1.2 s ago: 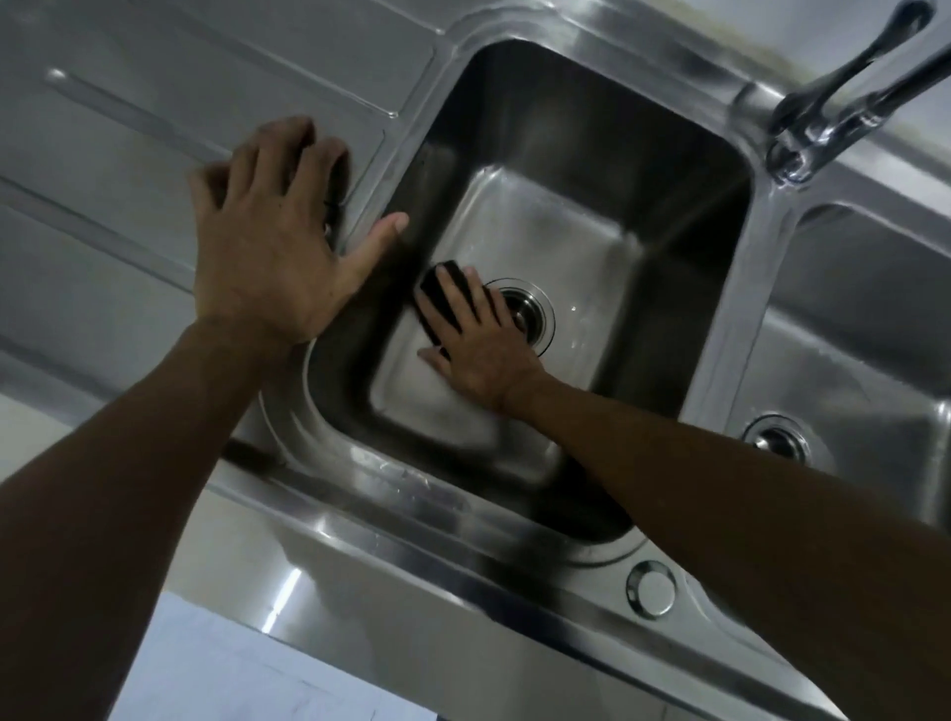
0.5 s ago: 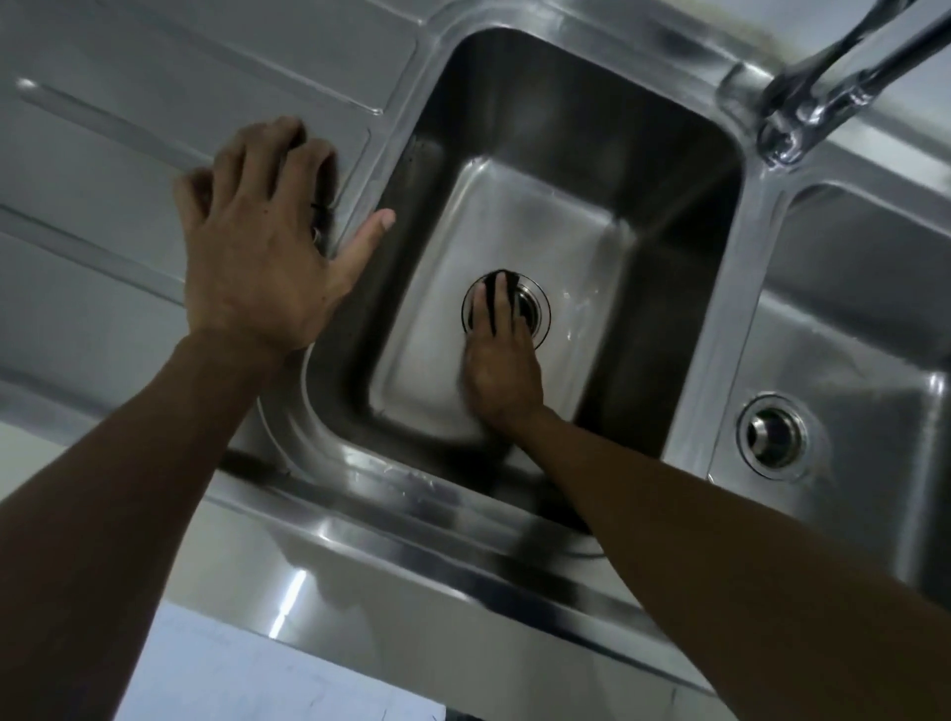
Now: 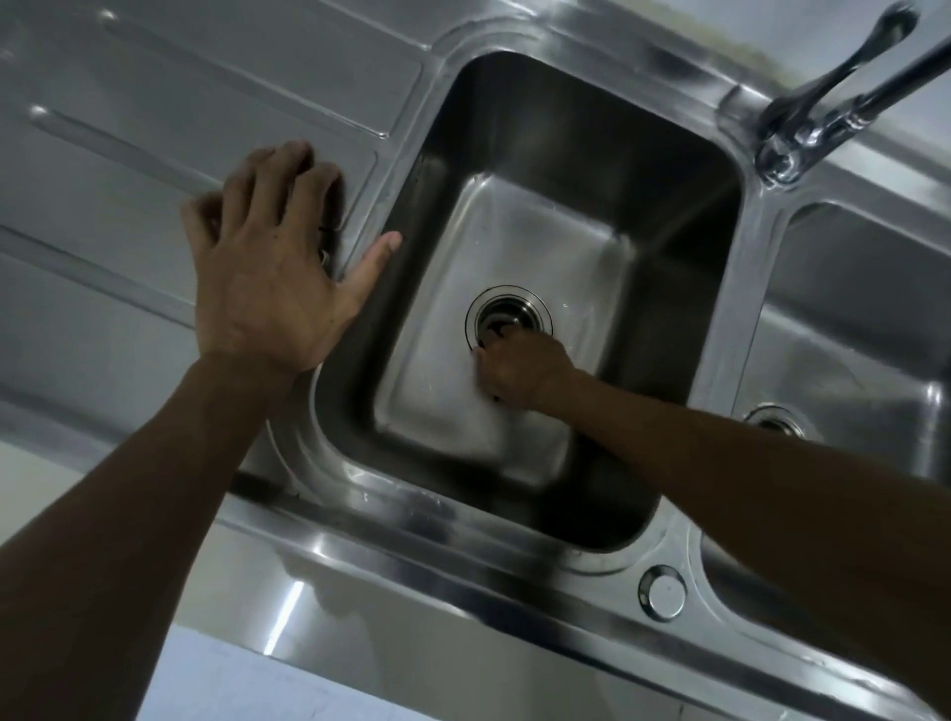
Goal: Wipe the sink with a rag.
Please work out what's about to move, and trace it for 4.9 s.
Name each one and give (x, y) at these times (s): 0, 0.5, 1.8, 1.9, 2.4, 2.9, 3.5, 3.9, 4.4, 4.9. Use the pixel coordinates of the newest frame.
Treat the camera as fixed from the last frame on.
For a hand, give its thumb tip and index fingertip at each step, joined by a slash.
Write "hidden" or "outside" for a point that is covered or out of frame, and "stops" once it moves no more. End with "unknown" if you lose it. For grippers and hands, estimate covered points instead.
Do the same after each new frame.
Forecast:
black rag: (502, 327) (450, 314) (551, 278) (561, 309) (488, 472) (391, 439) (686, 418) outside outside outside
left hand: (389, 235)/(321, 173) (389, 238)/(324, 176) (386, 233)/(328, 172) (383, 232)/(325, 176) (383, 232)/(326, 176) (386, 235)/(331, 175) (616, 397)/(551, 300) outside outside outside
right hand: (486, 349)/(492, 337) (473, 309)/(483, 309) (554, 254)/(544, 222) (583, 274)/(580, 246) (497, 460)/(505, 453) (368, 415)/(366, 420) (734, 350)/(676, 369) outside outside outside

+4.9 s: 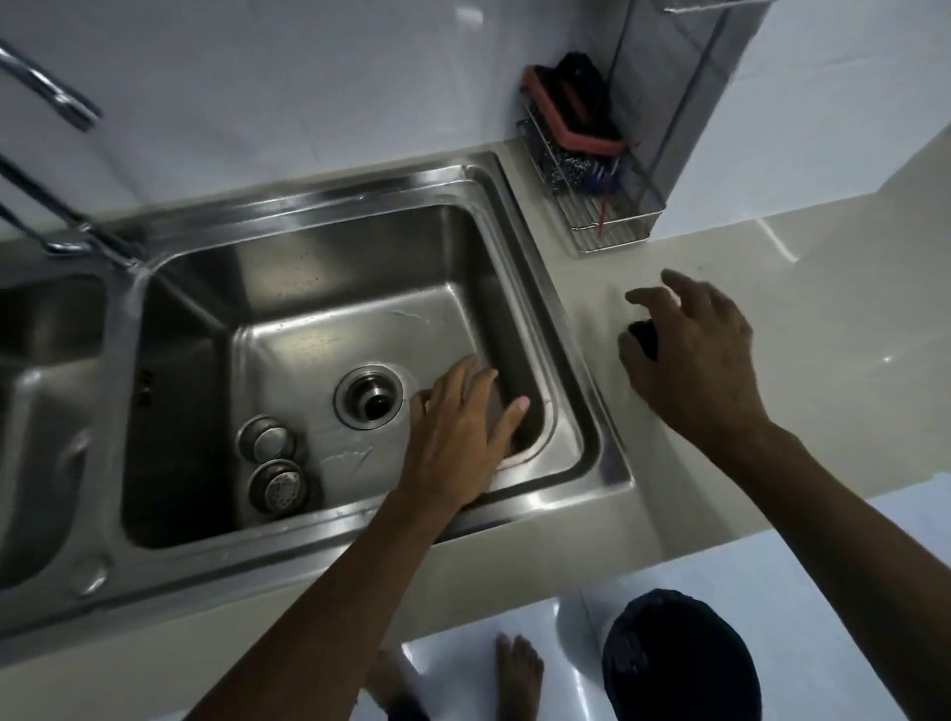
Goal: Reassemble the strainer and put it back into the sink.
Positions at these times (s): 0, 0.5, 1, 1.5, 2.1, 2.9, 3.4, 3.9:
black rag: (643, 339) (624, 353) hidden hidden hidden hidden hidden hidden
metal sink strainer basket: (278, 488) (278, 488) (288, 488) (352, 429) (375, 398) stops
metal sink strainer basket: (266, 440) (266, 440) (266, 440) (266, 440) (266, 440) (270, 437) (280, 424) (177, 347)
left hand: (518, 404)/(492, 373) (260, 472)/(248, 441) (253, 482)/(257, 474) (327, 443)/(333, 404) (377, 414)/(364, 369) (258, 459)/(249, 399) (273, 437)/(259, 400) (180, 380)/(146, 312)
right hand: (625, 342)/(636, 298) (302, 476)/(296, 424) (296, 496)/(302, 452) (361, 439)/(359, 403) (385, 408)/(385, 364) (285, 456)/(282, 391) (277, 451)/(283, 395) (188, 386)/(182, 317)

